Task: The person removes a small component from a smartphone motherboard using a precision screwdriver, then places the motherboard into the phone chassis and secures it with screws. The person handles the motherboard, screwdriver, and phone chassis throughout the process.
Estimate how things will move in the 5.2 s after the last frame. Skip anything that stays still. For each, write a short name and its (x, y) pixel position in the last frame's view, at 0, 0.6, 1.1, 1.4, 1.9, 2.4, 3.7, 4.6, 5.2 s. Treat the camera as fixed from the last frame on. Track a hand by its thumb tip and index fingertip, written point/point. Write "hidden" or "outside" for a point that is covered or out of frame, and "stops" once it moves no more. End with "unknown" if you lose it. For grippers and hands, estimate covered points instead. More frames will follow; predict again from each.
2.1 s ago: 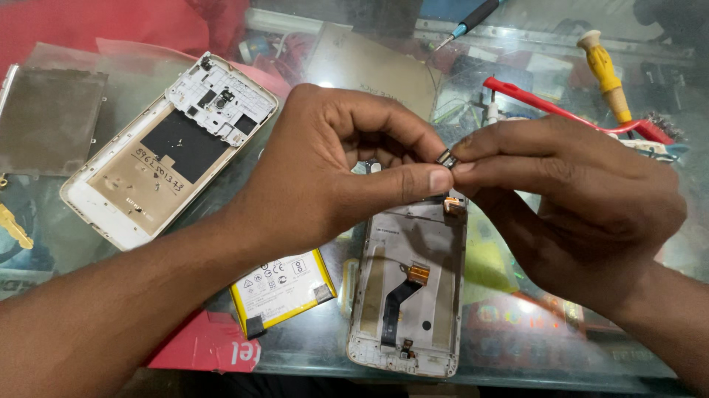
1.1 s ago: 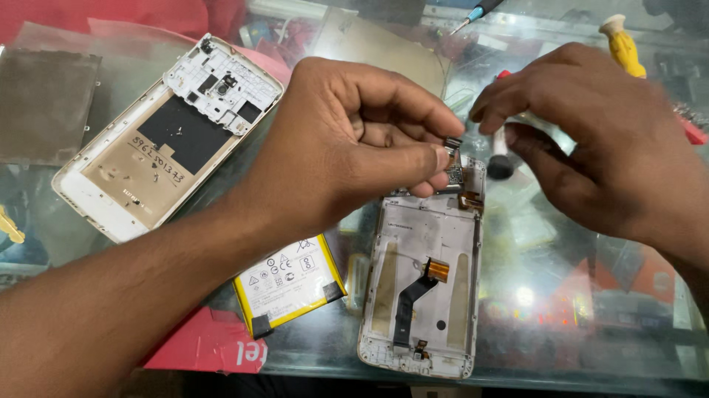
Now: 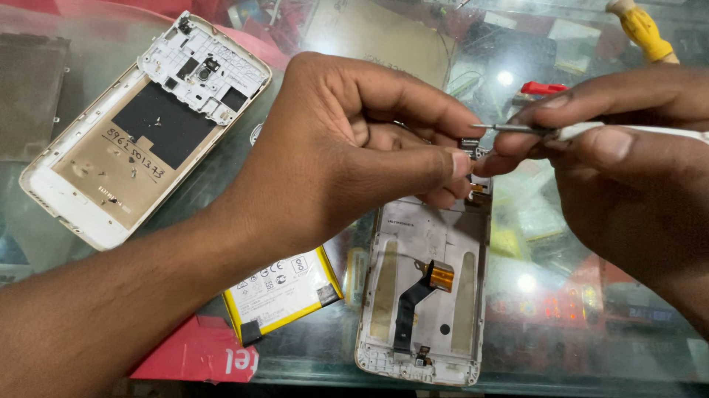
white precision screwdriver: (604, 130) (611, 146) (611, 150) (611, 153) (607, 162) (608, 169) (620, 154) (614, 155) (606, 158)
small camera module with copper flex connector: (469, 150) (475, 160) (475, 163) (473, 163) (473, 170) (470, 172) (473, 162) (472, 169) (468, 174)
left hand: (456, 160)/(470, 133) (466, 173)/(479, 145) (468, 178)/(477, 148) (464, 174)/(469, 149) (462, 174)/(466, 141) (457, 169)/(450, 136) (464, 154)/(450, 117) (463, 156)/(460, 121) (462, 157)/(453, 132)
right hand: (585, 140)/(565, 126) (535, 155)/(560, 131) (530, 157)/(561, 137) (527, 160)/(556, 139) (523, 170)/(551, 148) (524, 171)/(553, 148) (532, 152)/(560, 131) (532, 159)/(558, 146) (530, 163)/(552, 148)

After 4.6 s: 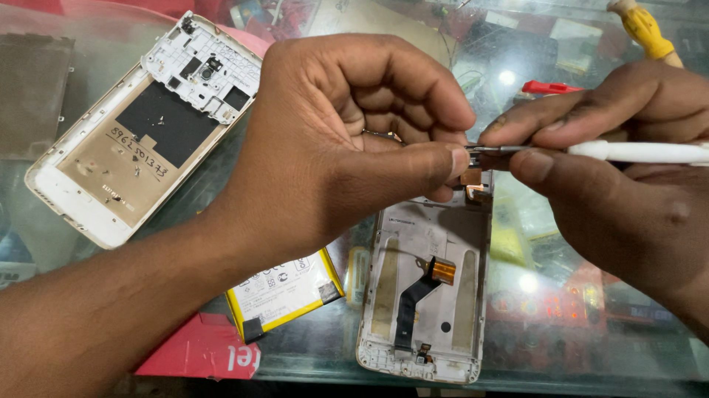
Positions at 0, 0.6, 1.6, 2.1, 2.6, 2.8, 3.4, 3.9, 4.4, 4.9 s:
white precision screwdriver: (612, 151) (606, 153) (610, 144) (609, 142) (604, 144) (604, 143) (607, 137) (613, 136) (613, 135) (615, 142)
left hand: (463, 153)/(460, 119) (461, 154)/(452, 129) (462, 153)/(450, 119) (465, 154)/(456, 119) (467, 158)/(458, 115) (464, 159)/(458, 110) (462, 153)/(459, 104) (464, 153)/(456, 100) stops
right hand: (533, 157)/(558, 144) (531, 161)/(552, 146) (538, 149)/(547, 142) (531, 149)/(549, 148) (520, 149)/(541, 148) (518, 149)/(541, 148) (524, 145)/(544, 148) (538, 147)/(550, 149) (541, 147)/(552, 145) (537, 152)/(553, 144)

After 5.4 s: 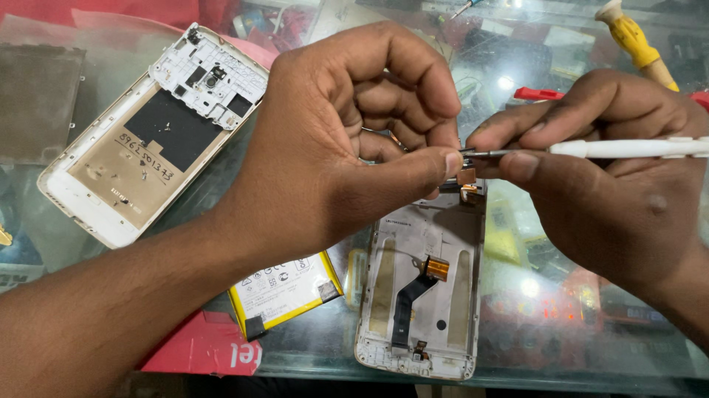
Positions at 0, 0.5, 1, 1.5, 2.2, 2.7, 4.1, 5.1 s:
white precision screwdriver: (595, 149) (596, 151) (604, 145) (602, 139) (611, 122) (497, 148) stops
small camera module with copper flex connector: (466, 168) (466, 169) (468, 169) (470, 165) (466, 158) (455, 139) (461, 145) hidden
black smartphone motherboard: hidden hidden hidden hidden (438, 178) (438, 178) (414, 158) (459, 138)
left hand: (450, 155)/(446, 105) (452, 156)/(447, 107) (452, 157)/(447, 106) (452, 156)/(447, 101) (449, 151)/(442, 100) (438, 134)/(434, 91) (400, 191)/(381, 128) (437, 168)/(447, 108)
right hand: (519, 160)/(539, 149) (515, 158)/(538, 154) (531, 153)/(546, 149) (538, 149)/(551, 154) (511, 96)/(521, 93) (507, 140)/(483, 117) (484, 154)/(486, 120) (474, 167)/(497, 142)

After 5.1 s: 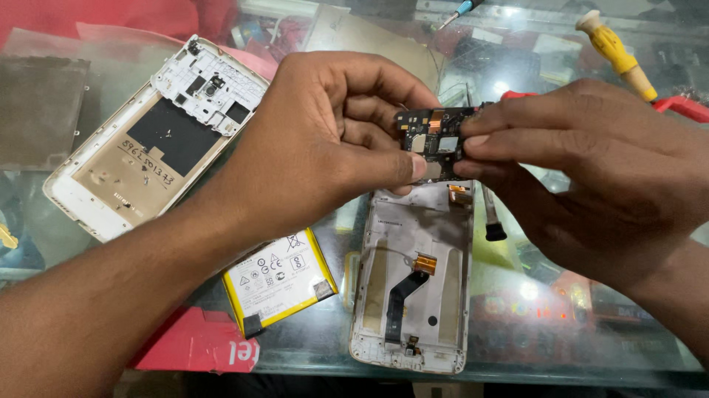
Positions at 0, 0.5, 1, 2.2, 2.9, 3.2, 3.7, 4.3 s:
black smartphone motherboard: (445, 142) (451, 146) (457, 143) (459, 157) (471, 160) (473, 164) stops
left hand: (425, 170)/(434, 114) (433, 180)/(443, 127) (440, 178)/(446, 132) (436, 169)/(464, 136) (437, 176)/(449, 146) (439, 175)/(452, 149) (441, 176)/(450, 152) (428, 175)/(453, 155)
right hand: (461, 169)/(481, 145) (461, 186)/(463, 172) (470, 179)/(459, 169) (458, 182)/(506, 139) (471, 181)/(484, 169) (473, 178)/(483, 170) stops

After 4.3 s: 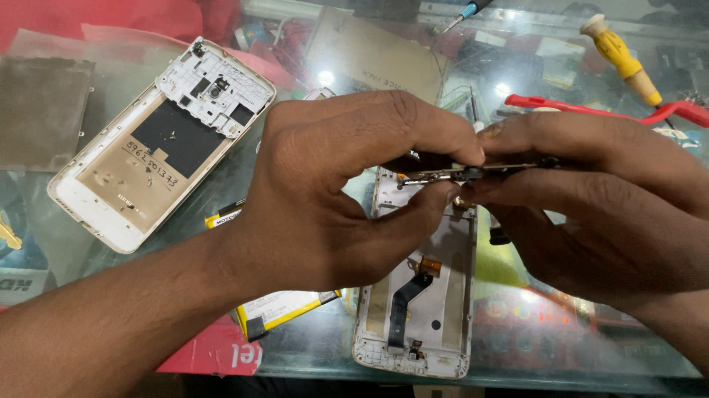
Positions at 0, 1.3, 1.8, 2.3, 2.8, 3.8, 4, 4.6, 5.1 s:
black smartphone motherboard: (476, 172) (466, 166) (459, 166) (454, 165) (454, 161) (465, 164) (465, 165) (462, 168) (453, 170)
left hand: (432, 181)/(458, 161) (441, 178)/(452, 152) (434, 180)/(444, 152) (434, 181)/(437, 157) (433, 181)/(437, 152) (443, 191)/(457, 148) (442, 191)/(453, 151) (438, 188)/(449, 155) (433, 184)/(447, 155)
right hand: (474, 180)/(488, 176) (471, 183)/(492, 175) (470, 206)/(498, 180) (461, 198)/(485, 154) (457, 186)/(471, 159) (467, 187)/(484, 165) (463, 191)/(480, 167) (459, 192)/(471, 169) (446, 198)/(471, 167)

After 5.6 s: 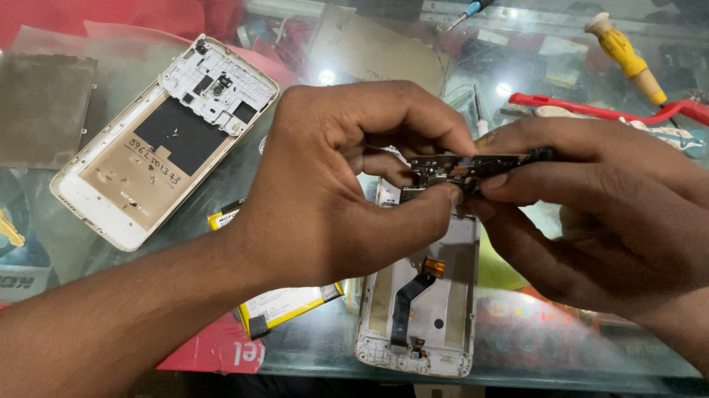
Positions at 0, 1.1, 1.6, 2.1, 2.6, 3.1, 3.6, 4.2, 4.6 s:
left hand: (452, 189)/(467, 155) (448, 191)/(456, 166) (449, 187)/(464, 155) (432, 189)/(463, 150) (438, 187)/(467, 149) (446, 188)/(463, 157) (452, 188)/(476, 147) (441, 190)/(457, 175) (438, 193)/(459, 174)
right hand: (472, 194)/(497, 172) (472, 203)/(482, 178) (463, 197)/(491, 171) (474, 203)/(503, 169) (467, 203)/(492, 174) (462, 198)/(488, 172) (466, 202)/(489, 169) (467, 197)/(494, 181) (468, 207)/(490, 185)

